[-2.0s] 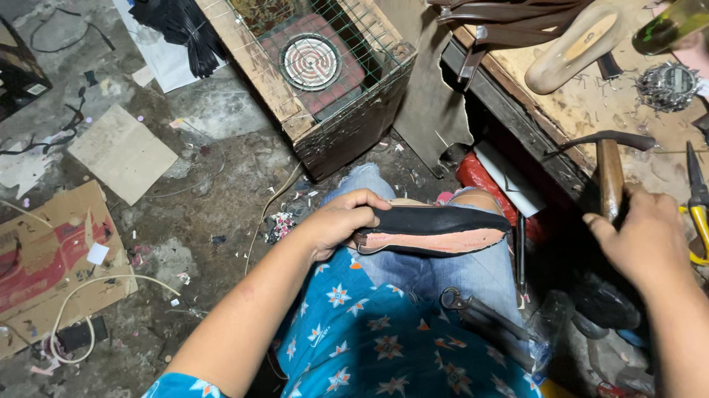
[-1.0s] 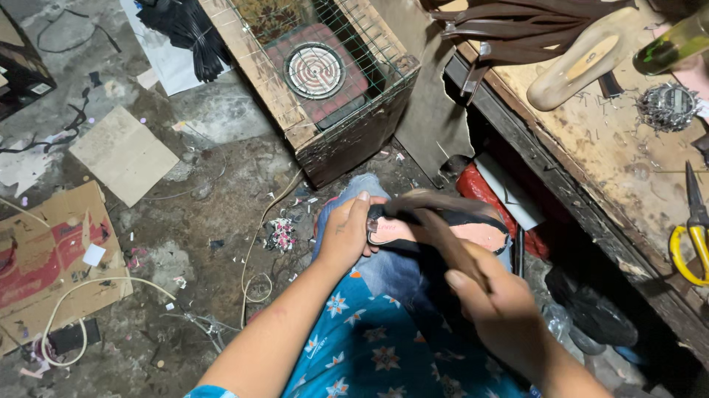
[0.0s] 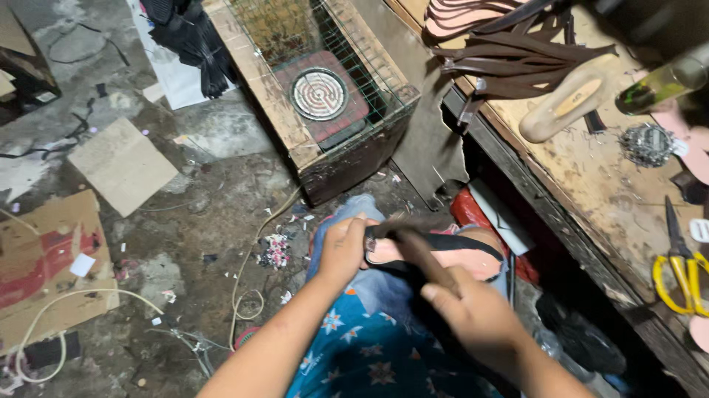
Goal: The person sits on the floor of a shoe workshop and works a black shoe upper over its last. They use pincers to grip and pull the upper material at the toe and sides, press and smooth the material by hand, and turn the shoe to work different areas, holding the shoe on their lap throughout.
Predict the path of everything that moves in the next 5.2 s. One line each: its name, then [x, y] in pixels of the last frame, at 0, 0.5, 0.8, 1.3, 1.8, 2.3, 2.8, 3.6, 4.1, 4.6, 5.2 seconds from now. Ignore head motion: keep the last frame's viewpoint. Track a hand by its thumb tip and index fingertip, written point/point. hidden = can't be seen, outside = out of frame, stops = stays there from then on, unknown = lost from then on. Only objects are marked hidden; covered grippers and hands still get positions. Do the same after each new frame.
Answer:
black shoe on wooden last: [432, 254] [408, 248] [378, 243] [460, 244] [452, 288] [451, 285] [449, 285] [451, 289] [449, 295] [449, 301] [443, 306]
wooden-handled hammer: [423, 260] [605, 217] [603, 231] stops
metal pincers: [478, 355] [478, 355] [478, 355] [520, 301] [521, 287] [494, 299] [493, 294] [498, 293] [498, 302] [471, 318] [468, 332]
left hand: [365, 212]/[384, 226] [387, 263]/[379, 215] [382, 240]/[378, 180] [457, 275]/[487, 206] [471, 303]/[500, 247] [466, 300]/[490, 244] [474, 284]/[489, 252] [481, 284]/[497, 261] [478, 291]/[491, 270] [455, 310]/[468, 276] [451, 319]/[462, 290]
right hand: [437, 290]/[445, 276] [594, 243]/[628, 229] [491, 313]/[503, 294] [486, 306]/[501, 282] [495, 284]/[507, 272] [489, 309]/[495, 292] [490, 307]/[493, 299] [487, 312]/[496, 304] [485, 319]/[491, 304] [462, 332]/[466, 318] [460, 350]/[464, 334]

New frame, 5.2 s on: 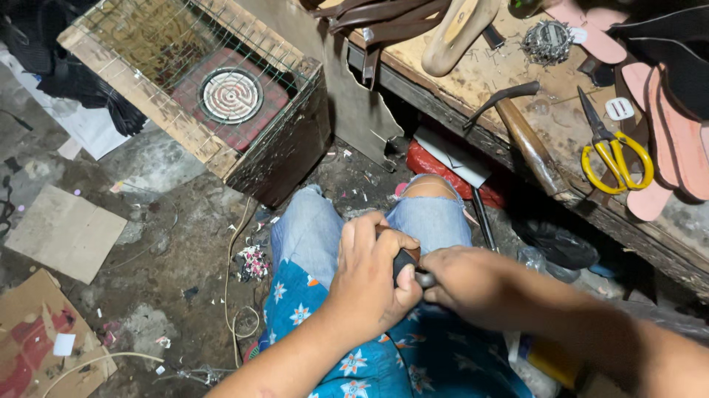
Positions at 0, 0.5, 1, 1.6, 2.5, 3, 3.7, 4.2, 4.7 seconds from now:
black shoe on wooden last: [397, 263] [395, 266] [375, 251] [351, 282] [345, 279] [328, 217] [347, 269] [375, 265] [388, 253]
metal pincers: [430, 279] [438, 271] [439, 294] hidden hidden hidden [460, 302] stops
left hand: [408, 272]/[409, 241] [406, 278]/[408, 243] [393, 266]/[382, 222] [374, 307]/[327, 230] [347, 272]/[323, 219] [323, 215]/[295, 158] [363, 284]/[364, 210] [385, 269]/[403, 243] [403, 237]/[406, 224]
right hand: [430, 298]/[431, 280] [443, 286]/[445, 271] [445, 307]/[444, 286] [375, 284]/[357, 233] [375, 279]/[355, 265] [377, 243]/[365, 229] [384, 222]/[380, 200] [424, 237]/[420, 222] [418, 230]/[418, 217]

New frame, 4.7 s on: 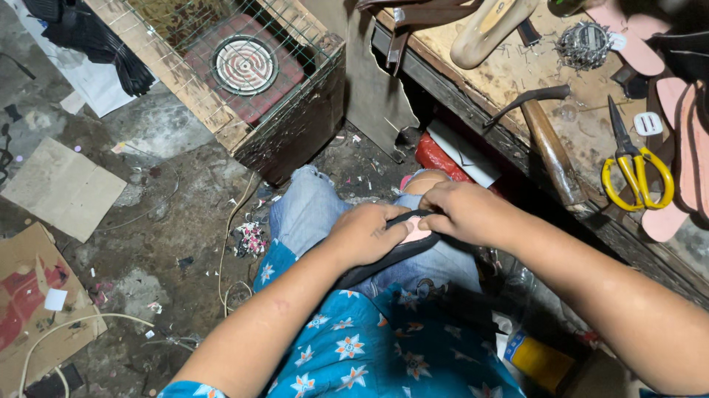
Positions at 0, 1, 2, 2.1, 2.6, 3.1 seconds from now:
black shoe on wooden last: [390, 245] [373, 249] [382, 216] [375, 227] [370, 234] [389, 246]
left hand: [408, 231]/[411, 218] [412, 229]/[407, 224] [392, 223]/[358, 195] [388, 238]/[353, 203] [382, 250]/[351, 213] [408, 297]/[388, 215]
right hand: [424, 226]/[425, 212] [428, 226]/[429, 218] [410, 218]/[406, 197] [404, 224]/[402, 209] [402, 222]/[401, 213] [420, 193]/[416, 192]

